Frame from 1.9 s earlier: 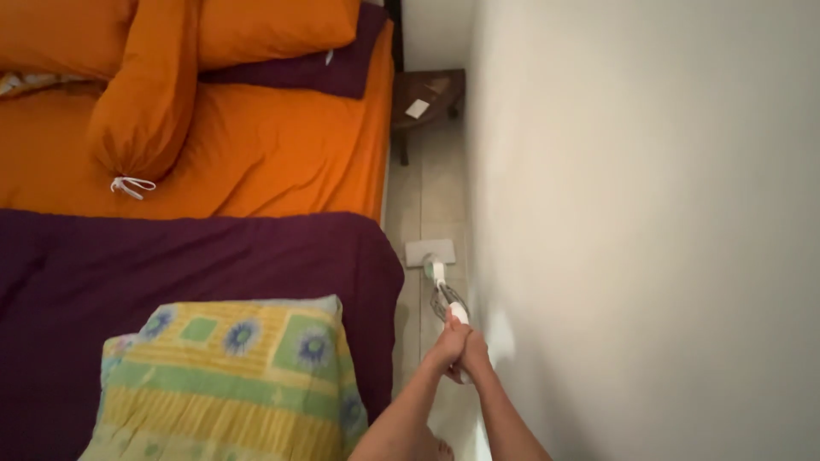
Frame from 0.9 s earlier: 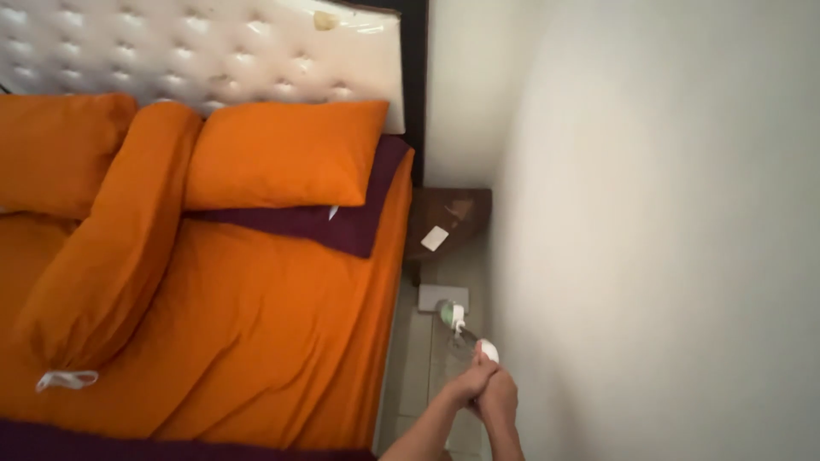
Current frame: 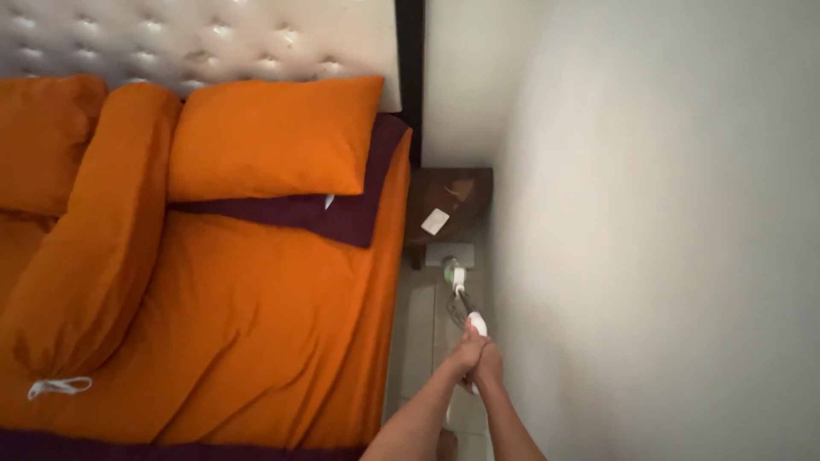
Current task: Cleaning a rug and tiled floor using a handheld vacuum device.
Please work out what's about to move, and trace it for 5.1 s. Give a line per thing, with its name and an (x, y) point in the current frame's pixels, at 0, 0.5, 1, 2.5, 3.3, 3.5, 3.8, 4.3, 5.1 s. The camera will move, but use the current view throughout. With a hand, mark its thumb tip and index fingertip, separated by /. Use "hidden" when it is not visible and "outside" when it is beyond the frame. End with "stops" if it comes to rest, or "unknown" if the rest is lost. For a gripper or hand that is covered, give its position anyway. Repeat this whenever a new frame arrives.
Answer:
white and green stick vacuum: (463, 296) (458, 418) outside outside hidden hidden hidden hidden hidden
left hand: (486, 332)/(469, 316) outside/(466, 444) outside unknown
right hand: (471, 327)/(473, 349) outside outside unknown

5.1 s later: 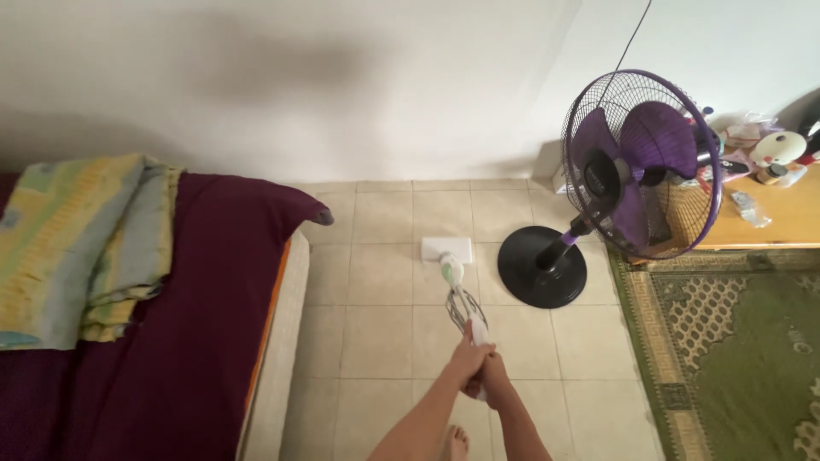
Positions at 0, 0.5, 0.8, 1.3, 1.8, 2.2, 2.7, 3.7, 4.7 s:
white and green stick vacuum: (460, 298) (457, 219) (459, 187) (470, 193) (516, 301) (557, 377) (614, 453) outside outside
left hand: (493, 348)/(468, 322) (498, 258)/(473, 238) (489, 221)/(467, 206) (500, 234)/(476, 219) (562, 345)/(525, 322) (610, 423)/(561, 396) outside outside outside
right hand: (479, 349)/(474, 363) (482, 255)/(476, 268) (476, 224)/(473, 228) (486, 239)/(482, 248) (549, 342)/(542, 362) (588, 431)/(584, 445) outside outside outside

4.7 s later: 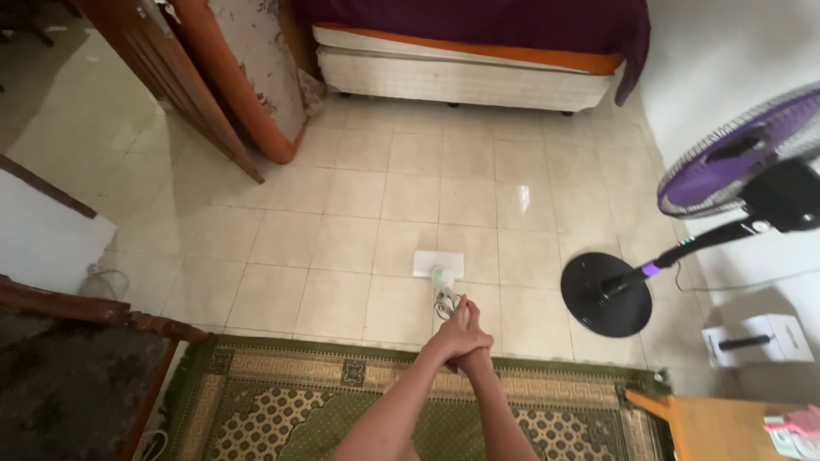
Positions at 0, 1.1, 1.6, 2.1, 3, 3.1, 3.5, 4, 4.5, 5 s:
white and green stick vacuum: (447, 297) (445, 124) (438, 65) (433, 22) (441, 64) (441, 63) (425, 37) outside outside (420, 9)
left hand: (489, 343)/(459, 293) (482, 143)/(458, 127) (469, 76)/(448, 68) (459, 32)/(440, 28) (474, 70)/(438, 68) (474, 71)/(438, 70) (464, 47)/(433, 45) outside outside outside/(425, 8)
right hand: (441, 351)/(458, 303) (448, 171)/(463, 137) (438, 105)/(453, 79) (432, 59)/(446, 33) (442, 79)/(448, 85) (441, 81)/(447, 83) (434, 57)/(437, 55) (417, 14)/(421, 9) (422, 2)/(426, 9) (435, 15)/(426, 13)

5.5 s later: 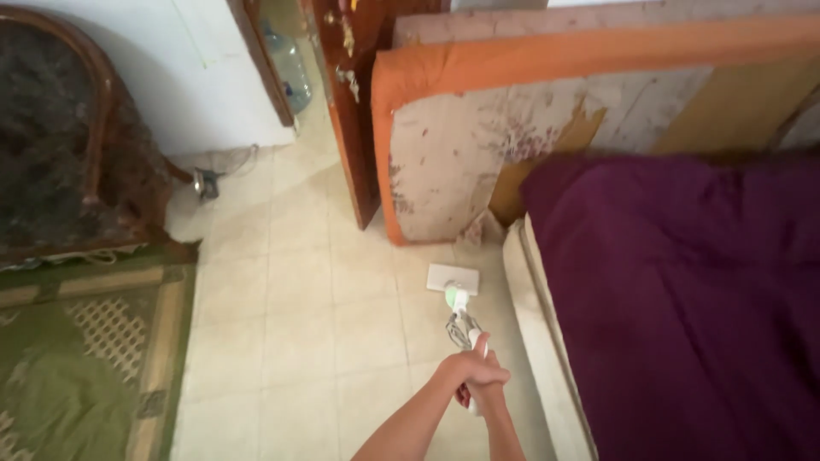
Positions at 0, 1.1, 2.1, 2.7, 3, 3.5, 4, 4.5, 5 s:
white and green stick vacuum: (463, 321) (470, 296) (343, 295) (311, 208) (287, 167) (243, 139) (208, 101) (214, 122) (204, 184)
left hand: (504, 376)/(479, 326) (504, 333)/(468, 294) (387, 335)/(357, 301) (347, 232)/(322, 214) (317, 191)/(310, 184) (252, 157)/(251, 143) (218, 112)/(214, 102) (220, 140)/(211, 129) (213, 201)/(201, 184)
right hand: (464, 351)/(473, 358) (465, 322)/(465, 334) (371, 347)/(376, 345) (333, 254)/(338, 256) (301, 204)/(307, 208) (258, 193)/(272, 183) (215, 121)/(218, 130) (222, 172)/(227, 170) (207, 215)/(215, 213)

